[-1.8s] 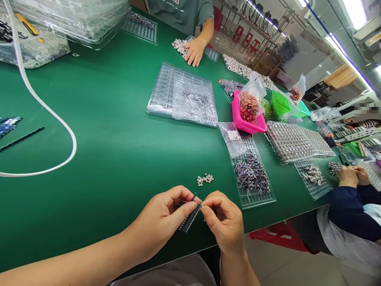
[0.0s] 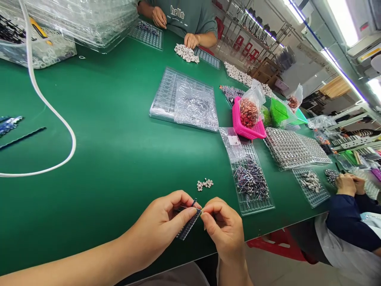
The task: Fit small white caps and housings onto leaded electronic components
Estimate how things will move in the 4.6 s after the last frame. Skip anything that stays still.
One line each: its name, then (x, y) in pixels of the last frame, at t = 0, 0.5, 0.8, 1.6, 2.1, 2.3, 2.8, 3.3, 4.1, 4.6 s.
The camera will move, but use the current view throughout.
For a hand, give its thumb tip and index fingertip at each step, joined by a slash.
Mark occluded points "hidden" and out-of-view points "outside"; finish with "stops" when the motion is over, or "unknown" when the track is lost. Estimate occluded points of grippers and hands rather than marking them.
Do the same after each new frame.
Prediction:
dark strip of leaded components: (187, 224) (187, 224) (186, 224) (187, 224) (188, 224) (189, 223) (190, 222) (189, 223) (187, 228) (184, 235)

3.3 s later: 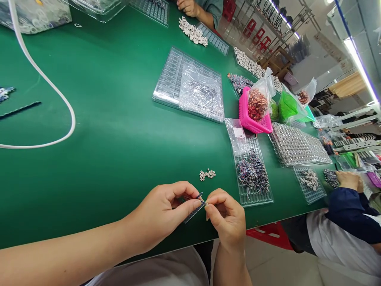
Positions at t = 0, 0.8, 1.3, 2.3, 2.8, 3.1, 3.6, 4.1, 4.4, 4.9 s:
dark strip of leaded components: (192, 211) (190, 216) (187, 222) (188, 221) (188, 221) (188, 221) (192, 216) (194, 216) (189, 230) (186, 230)
small white cap: (206, 203) (205, 206) (205, 204) (206, 205) (206, 205) (206, 205) (207, 209) (206, 211) (205, 210) (204, 209)
left hand: (204, 200)/(200, 206) (205, 202)/(201, 209) (204, 200)/(200, 206) (204, 200)/(201, 205) (204, 200)/(200, 206) (203, 201)/(200, 207) (204, 204)/(201, 211) (204, 209)/(202, 215) (205, 206)/(198, 214) (205, 205)/(197, 213)

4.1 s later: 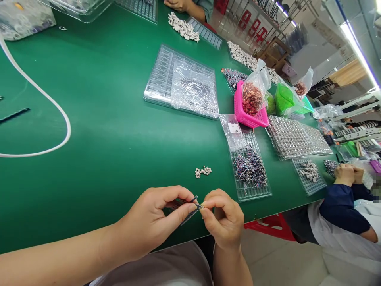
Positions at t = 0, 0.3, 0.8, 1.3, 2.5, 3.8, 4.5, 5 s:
dark strip of leaded components: (188, 213) (182, 227) (179, 226) (179, 226) (180, 225) (183, 220) (180, 225) (180, 226)
left hand: (197, 205)/(196, 211) (198, 202)/(192, 210) (198, 202)/(191, 209) (198, 201)/(193, 207) (198, 202)/(193, 207) (196, 202)/(193, 214) (195, 205)/(189, 217) (195, 207)/(190, 219)
right hand: (201, 209)/(202, 209) (200, 209)/(201, 210) (199, 207)/(200, 209) (201, 206)/(201, 207) (201, 206)/(201, 207) (197, 208)/(198, 206) (194, 210)/(196, 209) (192, 212)/(196, 211)

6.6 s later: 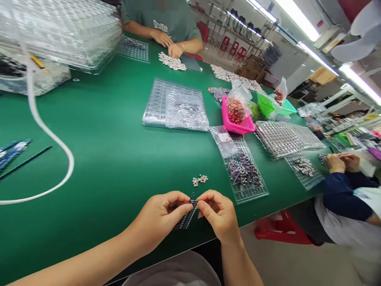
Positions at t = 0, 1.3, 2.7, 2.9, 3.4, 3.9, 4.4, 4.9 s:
dark strip of leaded components: (186, 216) (183, 212) (178, 205) (178, 205) (177, 205) (179, 206) (185, 212) (188, 211)
left hand: (192, 204)/(191, 210) (191, 197)/(186, 207) (187, 190)/(183, 196) (187, 189)/(183, 196) (187, 190)/(183, 197) (187, 191)/(184, 198) (192, 200)/(187, 208) (194, 203)/(190, 211)
right hand: (197, 203)/(196, 204) (221, 190)/(209, 175) (204, 195)/(197, 189) (200, 194)/(196, 190) (196, 194)/(193, 194) (197, 191)/(195, 194) (200, 199)/(197, 198) (201, 198)/(199, 196)

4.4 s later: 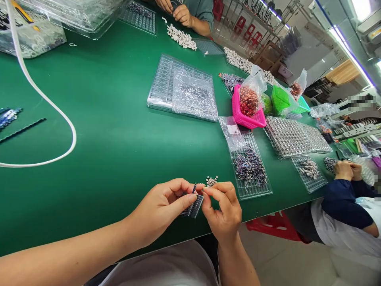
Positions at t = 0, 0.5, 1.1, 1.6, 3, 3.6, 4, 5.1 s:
dark strip of leaded components: (192, 206) (196, 205) (196, 202) (196, 202) (192, 203) (193, 200) (193, 201) (195, 215)
left hand: (200, 194)/(193, 201) (203, 197)/(197, 205) (202, 195)/(199, 202) (200, 196)/(199, 203) (197, 202)/(199, 207) (199, 198)/(199, 204) (197, 201)/(200, 206) (192, 214)/(203, 215)
right hand: (207, 192)/(205, 192) (208, 192)/(207, 190) (207, 192)/(205, 189) (205, 193)/(204, 190) (206, 196)/(206, 194) (205, 195)/(204, 194) (206, 196)/(205, 195) (208, 198)/(209, 203)

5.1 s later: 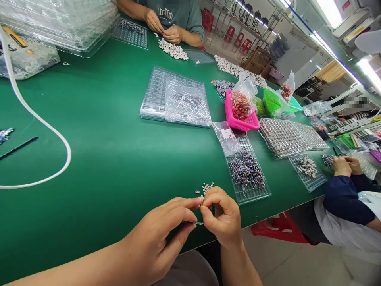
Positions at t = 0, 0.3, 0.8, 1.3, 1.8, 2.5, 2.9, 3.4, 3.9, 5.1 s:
dark strip of leaded components: (189, 225) (189, 221) (189, 217) (187, 217) (190, 217) (187, 218) stops
left hand: (187, 224)/(198, 225) (188, 220)/(197, 222) (193, 214)/(195, 222) (191, 213)/(194, 219) (193, 214)/(194, 221) (193, 215)/(195, 221) (193, 198)/(188, 206) (193, 200)/(188, 209) stops
right hand: (204, 206)/(204, 211) (203, 205)/(203, 209) (203, 201)/(202, 203) (202, 202)/(201, 204) (204, 200)/(203, 203) (204, 201)/(202, 200) (204, 204)/(202, 208) (201, 206)/(200, 209) stops

